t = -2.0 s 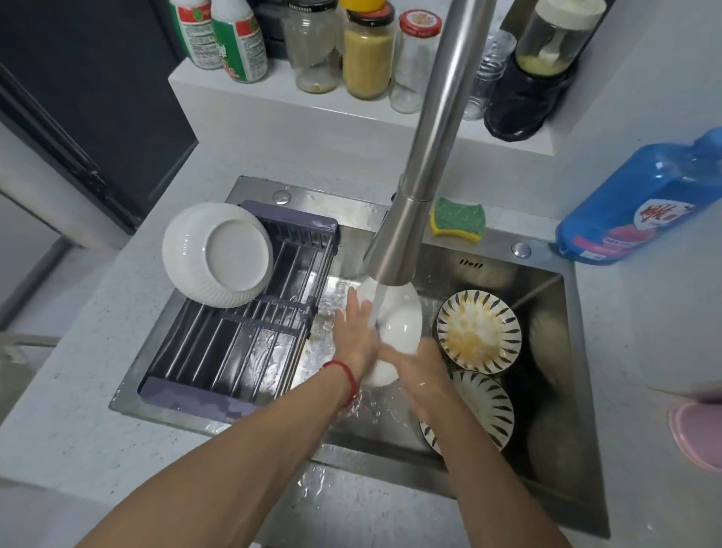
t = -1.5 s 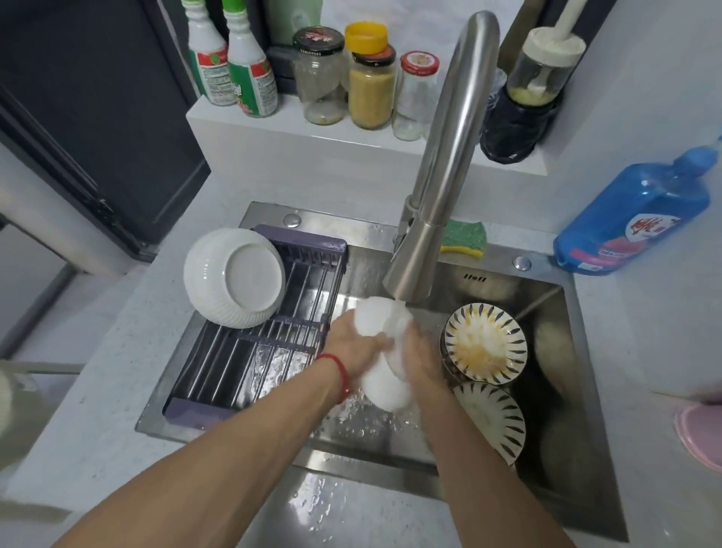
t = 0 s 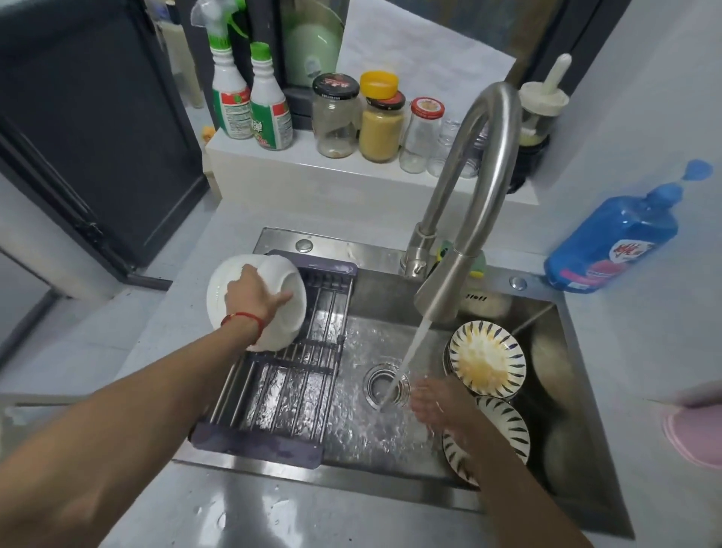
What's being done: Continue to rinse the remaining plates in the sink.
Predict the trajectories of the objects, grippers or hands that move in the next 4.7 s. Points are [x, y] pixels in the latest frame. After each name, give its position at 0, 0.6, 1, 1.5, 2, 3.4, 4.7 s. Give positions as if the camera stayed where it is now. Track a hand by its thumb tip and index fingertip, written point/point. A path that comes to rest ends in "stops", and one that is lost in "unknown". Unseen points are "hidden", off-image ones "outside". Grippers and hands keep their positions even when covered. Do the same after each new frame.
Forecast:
white dish with blue-striped rim: [496, 435] [482, 440] [482, 443] [411, 367] [408, 355] [417, 374] [400, 386]
left hand: [293, 291]/[257, 280] [326, 339]/[327, 316] [400, 416]/[399, 399] [388, 338]/[389, 369] [356, 344]/[390, 365] [398, 341]/[377, 357] [410, 374]/[401, 353]
right hand: [419, 382]/[411, 390] [498, 435]/[496, 394] [511, 419]/[497, 404] [457, 373]/[447, 369] [384, 384]/[373, 364] [419, 386]/[416, 377] [383, 331]/[387, 338]

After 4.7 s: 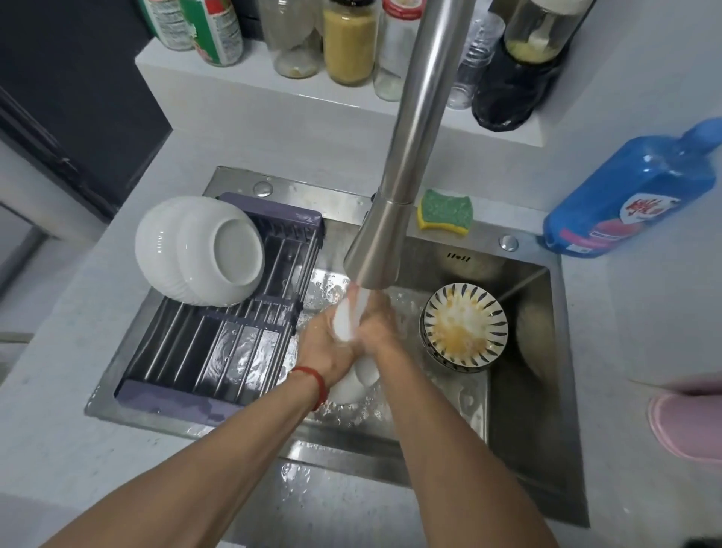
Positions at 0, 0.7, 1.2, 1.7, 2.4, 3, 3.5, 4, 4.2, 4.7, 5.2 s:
white dish with blue-striped rim: [352, 353] [368, 333] [373, 318] [362, 321] [354, 323] [374, 336] [354, 351] [362, 358] [350, 335] [241, 253] [236, 259]
left hand: [366, 339]/[358, 317] [341, 301]/[362, 325] [320, 302]/[348, 320] [311, 297]/[341, 318] [326, 309]/[328, 328] [354, 293]/[339, 310] [366, 327]/[361, 318] [370, 353]/[360, 319] [344, 329]/[329, 296] [243, 243]/[222, 225] [237, 236]/[205, 225]
right hand: [340, 291]/[350, 299] [347, 352]/[352, 349] [328, 350]/[325, 322] [367, 347]/[368, 312] [370, 370]/[343, 316] [392, 332]/[383, 322] [343, 285]/[358, 289] [379, 300]/[369, 306] [391, 321]/[375, 328] [362, 314]/[333, 326] [436, 361]/[429, 365]

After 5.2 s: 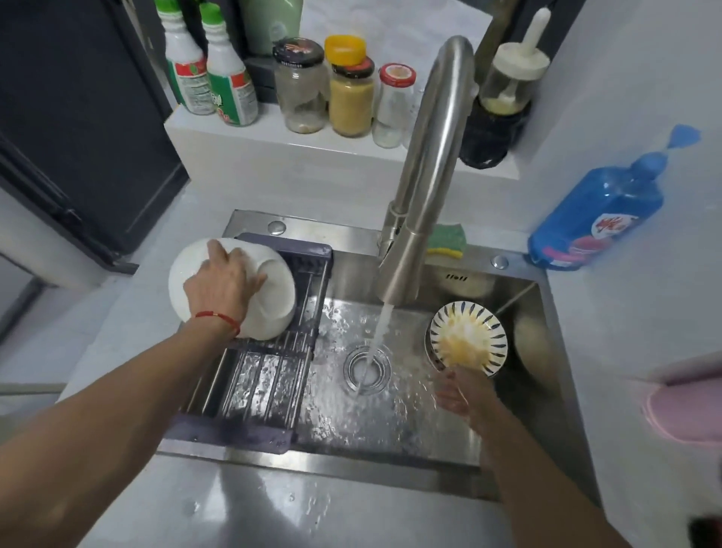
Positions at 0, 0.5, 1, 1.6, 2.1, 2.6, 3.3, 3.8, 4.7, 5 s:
white dish with blue-striped rim: [468, 338] [470, 339] [473, 336] [377, 365] [370, 353] [381, 359] [369, 350] [367, 361] [377, 356] [366, 370]
left hand: [263, 271]/[234, 263] [419, 382]/[424, 378] [405, 407]/[416, 403] [331, 342]/[356, 357] [324, 347]/[344, 352] [334, 344]/[355, 354] [321, 354]/[346, 357] [325, 343]/[340, 355] [372, 352]/[357, 355] [375, 365]/[347, 358]
right hand: [448, 375]/[442, 379] [481, 369]/[490, 369] [492, 372]/[489, 367] [413, 387]/[411, 379] [374, 389]/[360, 364] [386, 371]/[385, 340] [369, 396]/[351, 373] [396, 407]/[371, 370] [401, 338]/[410, 343] [396, 343]/[397, 357]

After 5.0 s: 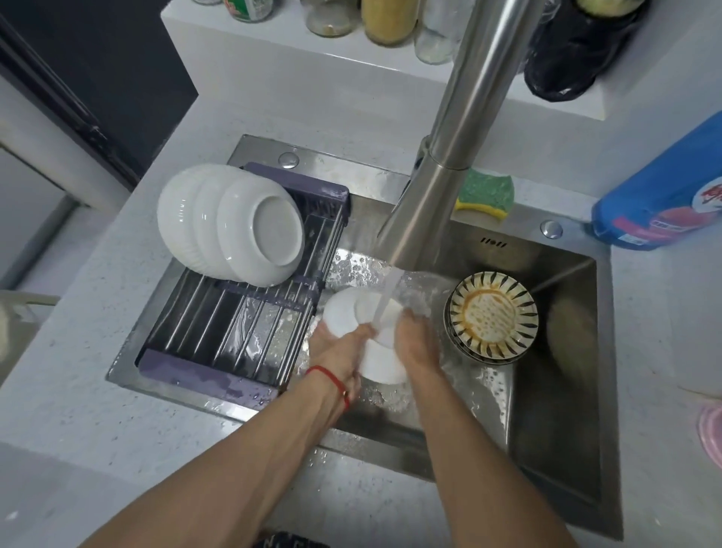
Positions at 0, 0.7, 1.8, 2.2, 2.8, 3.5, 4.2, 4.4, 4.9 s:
white dish with blue-striped rim: [370, 333] [378, 358] [391, 327] [391, 321] [395, 320] [386, 322] [397, 335] [388, 341] [380, 347]
left hand: [379, 330]/[351, 318] [386, 321]/[381, 303] [344, 307]/[371, 318] [342, 296]/[371, 322] [345, 293]/[362, 329] [345, 291]/[354, 314] [385, 303]/[365, 312] [397, 339]/[374, 309] [403, 325]/[393, 309]
right hand: [409, 308]/[408, 323] [351, 276]/[348, 285] [374, 324]/[398, 292] [389, 322]/[408, 287] [351, 351]/[340, 326] [427, 361]/[386, 313] [410, 336]/[407, 325] [396, 303]/[408, 316] [369, 276]/[377, 287]

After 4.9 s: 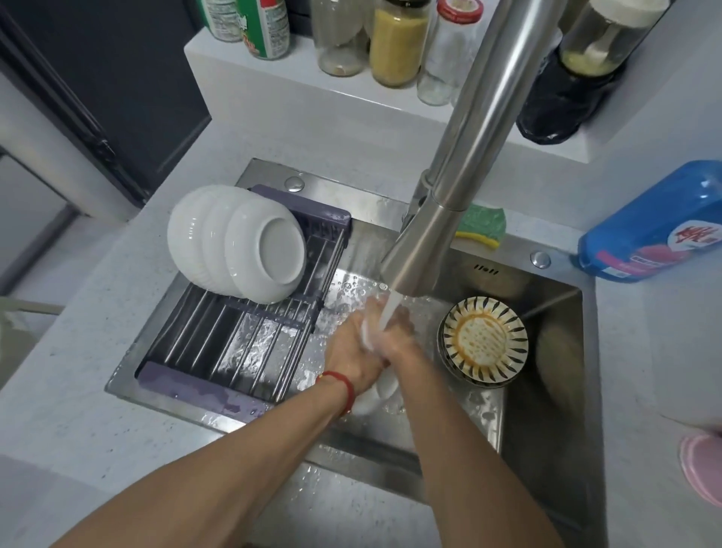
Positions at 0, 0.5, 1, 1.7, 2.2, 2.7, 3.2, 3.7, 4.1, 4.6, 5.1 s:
white dish with blue-striped rim: [376, 367] [386, 344] [379, 349] [353, 309] [290, 249] [277, 250] [269, 250] stops
white dish with blue-striped rim: [484, 339] [484, 339] [484, 339] [484, 339] [484, 339] [484, 339] [486, 339] [485, 338] [432, 343] [377, 348] [389, 337]
left hand: [399, 346]/[389, 330] [383, 335]/[365, 307] [365, 336]/[359, 327] [381, 345]/[381, 322] [291, 258]/[268, 214] [293, 247]/[268, 211] [322, 347]/[330, 335] [404, 389]/[416, 386] [387, 358]/[385, 377] [327, 321]/[357, 351] [338, 316]/[372, 345]
right hand: [367, 298]/[374, 308] [415, 306]/[403, 333] [425, 317]/[414, 345] [352, 289]/[382, 295] [387, 327]/[373, 325] [433, 371]/[419, 370] [483, 373]/[495, 369] [491, 380]/[495, 374] [463, 380]/[466, 366] [362, 343]/[389, 313] [346, 340]/[346, 306]

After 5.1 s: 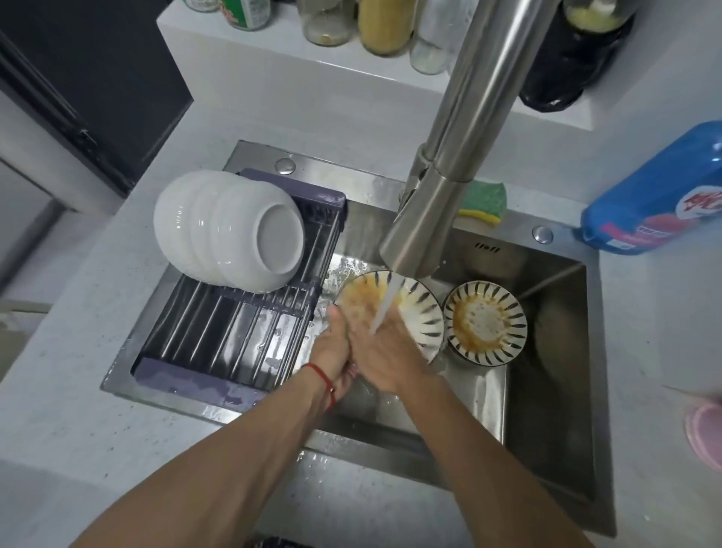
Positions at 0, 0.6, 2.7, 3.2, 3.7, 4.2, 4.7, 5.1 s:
white dish with blue-striped rim: [390, 321] [378, 323] [374, 328] [378, 328] [388, 314] [395, 307] [385, 307] [378, 315]
left hand: [337, 302]/[373, 329] [326, 300]/[359, 323] [371, 329]/[380, 324] [374, 310]/[354, 291] [365, 278]/[379, 304] [339, 287]/[363, 308] [336, 283]/[357, 315] [336, 286]/[352, 321]
right hand: [346, 326]/[345, 291] [379, 367]/[363, 344] [359, 279]/[371, 283] [409, 303]/[397, 323] [365, 342]/[375, 330] [366, 346]/[354, 321] [386, 348]/[380, 313] [390, 367]/[377, 329]

